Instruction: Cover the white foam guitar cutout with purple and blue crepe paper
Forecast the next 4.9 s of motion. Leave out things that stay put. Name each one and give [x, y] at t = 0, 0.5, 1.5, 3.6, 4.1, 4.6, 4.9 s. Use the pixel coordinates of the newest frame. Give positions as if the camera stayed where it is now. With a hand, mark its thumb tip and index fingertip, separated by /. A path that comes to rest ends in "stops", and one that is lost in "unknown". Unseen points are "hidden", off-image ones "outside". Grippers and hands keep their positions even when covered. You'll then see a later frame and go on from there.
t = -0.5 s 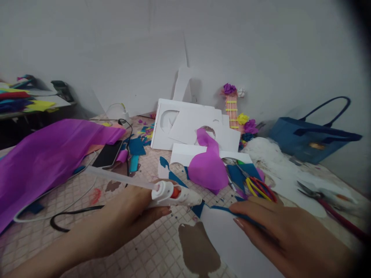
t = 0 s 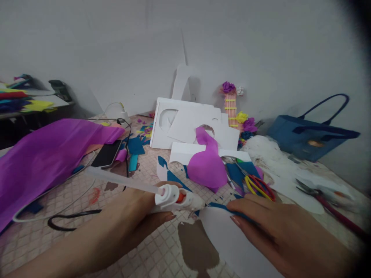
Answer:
white hot glue gun: hidden [176, 201] [183, 202] [139, 156] stops
right hand: [240, 215]/[227, 215] [238, 215]/[224, 216] [237, 216]/[222, 211] [237, 214]/[224, 204] [240, 212]/[226, 203] stops

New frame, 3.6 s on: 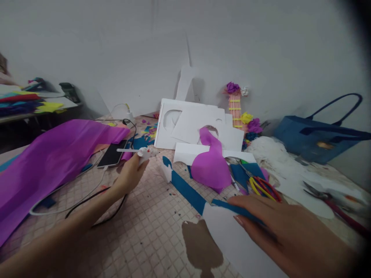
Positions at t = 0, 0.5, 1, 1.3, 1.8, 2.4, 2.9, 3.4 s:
narrow blue crepe paper strip: [240, 211] [241, 210] [240, 209] [239, 209] [240, 202] [237, 208] [232, 206] [231, 206]
left hand: [148, 161]/[147, 155] [146, 168]/[143, 154] [172, 177]/[176, 168] [217, 194]/[223, 192] [218, 190]/[221, 189] [208, 193]/[210, 194] [209, 196]/[210, 196] [210, 197]/[211, 198]
right hand: [242, 214]/[228, 204] [244, 211]/[230, 203] [244, 213]/[229, 202] [245, 213]/[231, 203] [247, 213]/[233, 201] [246, 215]/[236, 203] [248, 218]/[236, 209] [245, 213]/[234, 207]

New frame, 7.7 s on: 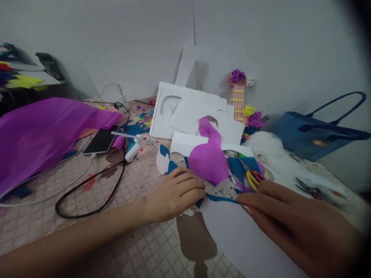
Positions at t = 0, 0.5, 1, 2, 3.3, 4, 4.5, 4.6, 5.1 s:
narrow blue crepe paper strip: [234, 201] [235, 202] [235, 201] [237, 200] [240, 202] [245, 203] [246, 203] [245, 203] [254, 206]
left hand: [201, 198]/[207, 198] [201, 196]/[207, 196] [201, 198]/[211, 194] [201, 197]/[214, 194] [202, 200]/[216, 199] [201, 201]/[216, 200] [198, 198]/[215, 191] stops

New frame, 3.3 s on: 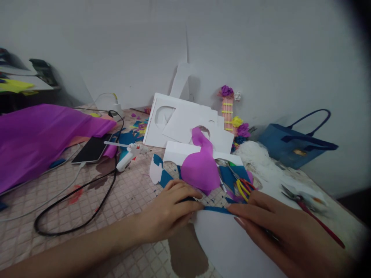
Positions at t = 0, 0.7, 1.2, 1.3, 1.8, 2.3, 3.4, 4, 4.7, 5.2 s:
white hot glue gun: [129, 155] [129, 155] [129, 155] [129, 155] [129, 155] [129, 155] [129, 155] [129, 155] [126, 151] [123, 147]
narrow blue crepe paper strip: [227, 212] [232, 212] [233, 212] [232, 212] [240, 215] [239, 204] [228, 204] stops
left hand: [193, 210]/[206, 209] [192, 211]/[205, 210] [189, 208]/[205, 201] [188, 207]/[204, 198] [189, 207]/[204, 199] [189, 208]/[205, 200] [192, 214]/[210, 202] [153, 179]/[160, 172] [129, 159]/[121, 157] [128, 152]/[120, 157]
right hand: [242, 217]/[230, 214] [243, 217]/[230, 211] [242, 218]/[229, 211] [242, 218]/[229, 210] [244, 218]/[228, 209] [231, 204]/[217, 201] [243, 205]/[235, 208] [234, 212]/[223, 195] [235, 211]/[223, 191] [235, 212]/[223, 191]

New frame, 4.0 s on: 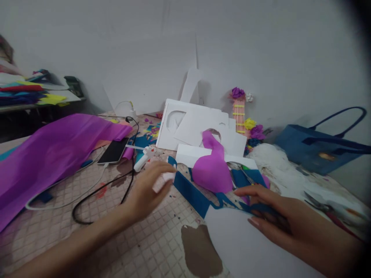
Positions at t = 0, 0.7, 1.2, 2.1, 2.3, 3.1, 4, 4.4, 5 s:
white hot glue gun: [144, 157] [142, 153] [139, 150] [178, 187] [186, 196] [199, 205] [199, 208] [193, 206] [189, 205]
narrow blue crepe paper strip: [240, 206] [243, 206] [242, 205] [256, 199] [256, 201] stops
left hand: [169, 178]/[175, 172] [145, 161]/[138, 159] [144, 154]/[137, 159] [178, 210]/[169, 222] [183, 215]/[183, 216] [189, 223]/[193, 216] [187, 226]/[185, 222] [186, 224]/[182, 220] [179, 224]/[181, 218]
right hand: [249, 214]/[237, 196] [249, 214]/[236, 193] [249, 214]/[237, 193] [251, 213]/[238, 191] [251, 217]/[237, 192] [251, 221]/[234, 192] stops

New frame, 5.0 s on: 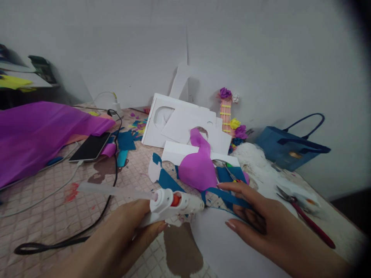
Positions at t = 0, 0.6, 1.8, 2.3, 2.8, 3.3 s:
white hot glue gun: [171, 205] [176, 207] [172, 208] [169, 212] [119, 166] [126, 158]
left hand: [158, 226]/[161, 219] [163, 228]/[159, 226] [160, 230]/[159, 225] [157, 233]/[159, 234] [125, 178]/[124, 174] [130, 170]/[131, 156]

